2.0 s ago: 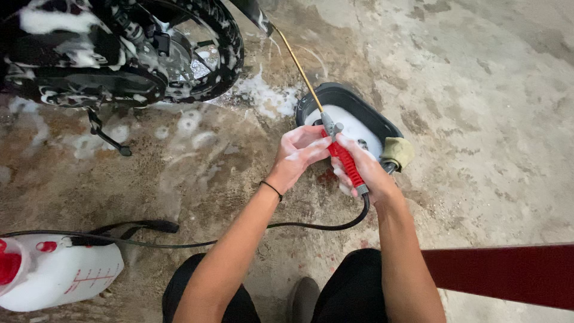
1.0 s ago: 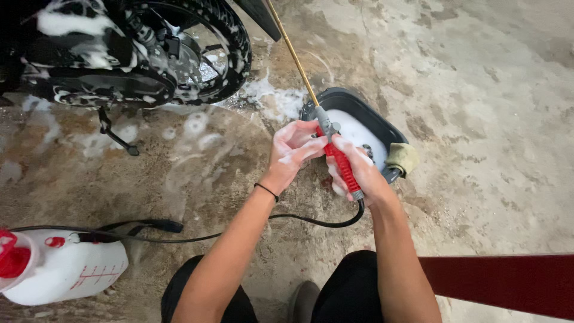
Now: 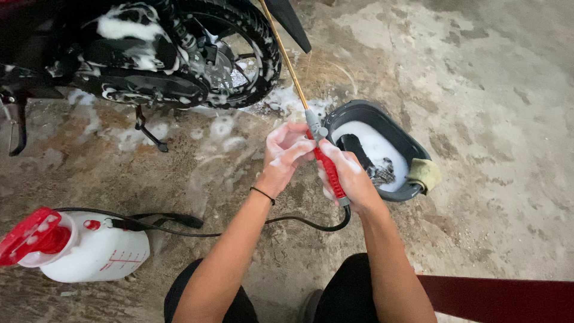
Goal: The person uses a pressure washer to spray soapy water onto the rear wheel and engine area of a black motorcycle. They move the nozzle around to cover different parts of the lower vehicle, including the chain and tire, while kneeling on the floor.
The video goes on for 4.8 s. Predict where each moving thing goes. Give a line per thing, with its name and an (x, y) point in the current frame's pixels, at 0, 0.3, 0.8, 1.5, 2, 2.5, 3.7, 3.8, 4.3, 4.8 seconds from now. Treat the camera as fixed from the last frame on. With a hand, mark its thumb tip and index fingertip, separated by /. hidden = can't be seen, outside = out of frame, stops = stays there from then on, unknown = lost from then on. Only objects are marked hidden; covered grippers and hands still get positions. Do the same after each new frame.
spray wand with red handle and brass lance: (317, 131) (316, 130) (323, 132) (328, 132) (320, 129) (303, 130) (257, 129) stops
left hand: (310, 143)/(308, 129) (306, 143)/(306, 130) (317, 144)/(318, 134) (322, 143)/(322, 130) (312, 142)/(314, 131) (293, 137)/(299, 128) (249, 127)/(262, 128) stops
right hand: (327, 142)/(320, 171) (324, 144)/(317, 169) (337, 148)/(320, 167) (339, 147)/(331, 174) (332, 147)/(320, 171) (311, 145)/(301, 169) (256, 146)/(259, 171) (255, 147)/(257, 172) stops

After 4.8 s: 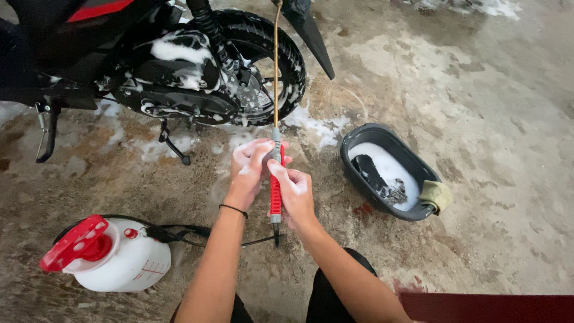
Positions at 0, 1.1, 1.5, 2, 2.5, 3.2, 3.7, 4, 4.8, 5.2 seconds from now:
spray wand with red handle and brass lance: (276, 146) (315, 140) (367, 146) (372, 144) (364, 104) (368, 82) outside outside outside outside
left hand: (267, 144)/(279, 143) (312, 143)/(312, 134) (365, 145)/(367, 137) (370, 140)/(371, 133) (356, 100)/(365, 94) (357, 80)/(367, 75) outside outside outside outside
right hand: (275, 163)/(273, 184) (316, 157)/(309, 171) (379, 154)/(358, 174) (385, 154)/(359, 164) (381, 111)/(356, 132) (385, 87)/(371, 113) outside/(420, 17) outside outside outside

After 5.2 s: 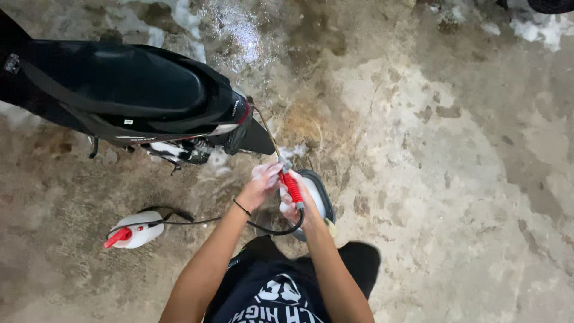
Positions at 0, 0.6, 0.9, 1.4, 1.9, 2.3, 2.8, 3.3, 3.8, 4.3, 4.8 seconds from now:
spray wand with red handle and brass lance: (284, 168) (296, 147) (300, 159) (298, 169) (301, 168) (303, 169) (304, 167) (309, 176) (304, 178) (284, 179) (256, 178)
left hand: (278, 167)/(282, 167) (293, 144)/(296, 142) (295, 152)/(297, 163) (291, 169)/(293, 172) (297, 170)/(297, 172) (301, 169)/(299, 171) (299, 166)/(295, 168) (302, 171)/(300, 177) (299, 169)/(296, 174) (285, 169)/(281, 175) (254, 177)/(254, 175)
right hand: (293, 171)/(285, 187) (307, 148)/(304, 165) (303, 154)/(303, 171) (306, 172)/(305, 192) (306, 172)/(308, 192) (308, 171)/(309, 190) (310, 169)/(308, 189) (313, 168)/(304, 189) (305, 169)/(290, 186) (282, 172)/(267, 181) (258, 185)/(248, 200)

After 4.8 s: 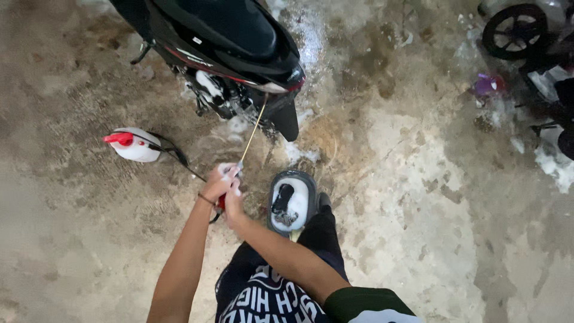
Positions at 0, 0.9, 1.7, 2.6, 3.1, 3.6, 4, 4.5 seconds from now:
spray wand with red handle and brass lance: (238, 170) (229, 172) (187, 140) (159, 104) (152, 96) (156, 93) (148, 87) (150, 78)
left hand: (236, 168)/(238, 167) (227, 169)/(234, 171) (189, 140)/(191, 147) (154, 106)/(160, 108) (146, 98)/(152, 100) (151, 95)/(156, 98) (142, 88)/(148, 90) (140, 79)/(147, 80)
right hand: (237, 176)/(220, 185) (229, 177)/(220, 190) (190, 148)/(185, 162) (156, 114)/(164, 124) (150, 109)/(160, 115) (151, 102)/(158, 113) (146, 97)/(154, 108) (153, 89)/(157, 99)

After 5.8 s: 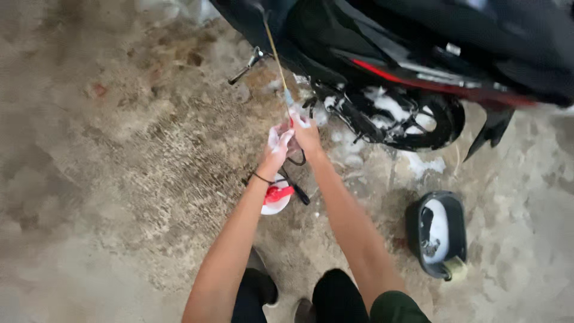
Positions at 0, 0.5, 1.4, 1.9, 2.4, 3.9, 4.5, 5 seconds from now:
spray wand with red handle and brass lance: (290, 101) (339, 153) (318, 168) (336, 180) (345, 183) (356, 185) (362, 187) (367, 189)
left hand: (290, 131)/(288, 128) (341, 164)/(342, 161) (325, 178)/(323, 178) (337, 192)/(339, 191) (348, 194)/(346, 192) (352, 190)/(358, 191) (358, 194)/(360, 196) (366, 197)/(367, 196)
right hand: (294, 114)/(292, 126) (342, 167)/(332, 169) (324, 186)/(324, 182) (336, 191)/(331, 191) (349, 194)/(338, 201) (357, 202)/(352, 204) (364, 202)/(354, 207) (369, 202)/(358, 210)

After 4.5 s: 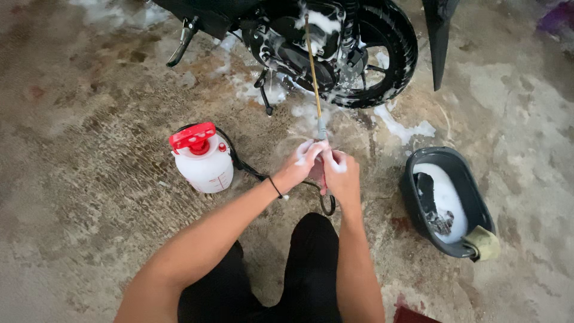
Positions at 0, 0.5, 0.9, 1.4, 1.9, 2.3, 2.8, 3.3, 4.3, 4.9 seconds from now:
spray wand with red handle and brass lance: (322, 134) (330, 136) (339, 140) (349, 145) (348, 153) (347, 160) (348, 163) (347, 155) (321, 113) (352, 159)
left hand: (320, 146)/(326, 153) (331, 147)/(335, 151) (341, 151)/(343, 158) (350, 156)/(352, 162) (350, 165)/(353, 166) (349, 171)/(349, 177) (350, 173)/(349, 177) (345, 166)/(345, 167) (315, 133)/(321, 134) (346, 170)/(348, 175)
right hand: (326, 146)/(320, 164) (334, 149)/(327, 170) (344, 155)/(335, 174) (354, 160)/(343, 178) (354, 167)/(342, 187) (354, 174)/(340, 191) (355, 177)/(339, 190) (353, 168)/(337, 182) (327, 126)/(314, 143) (359, 174)/(343, 190)

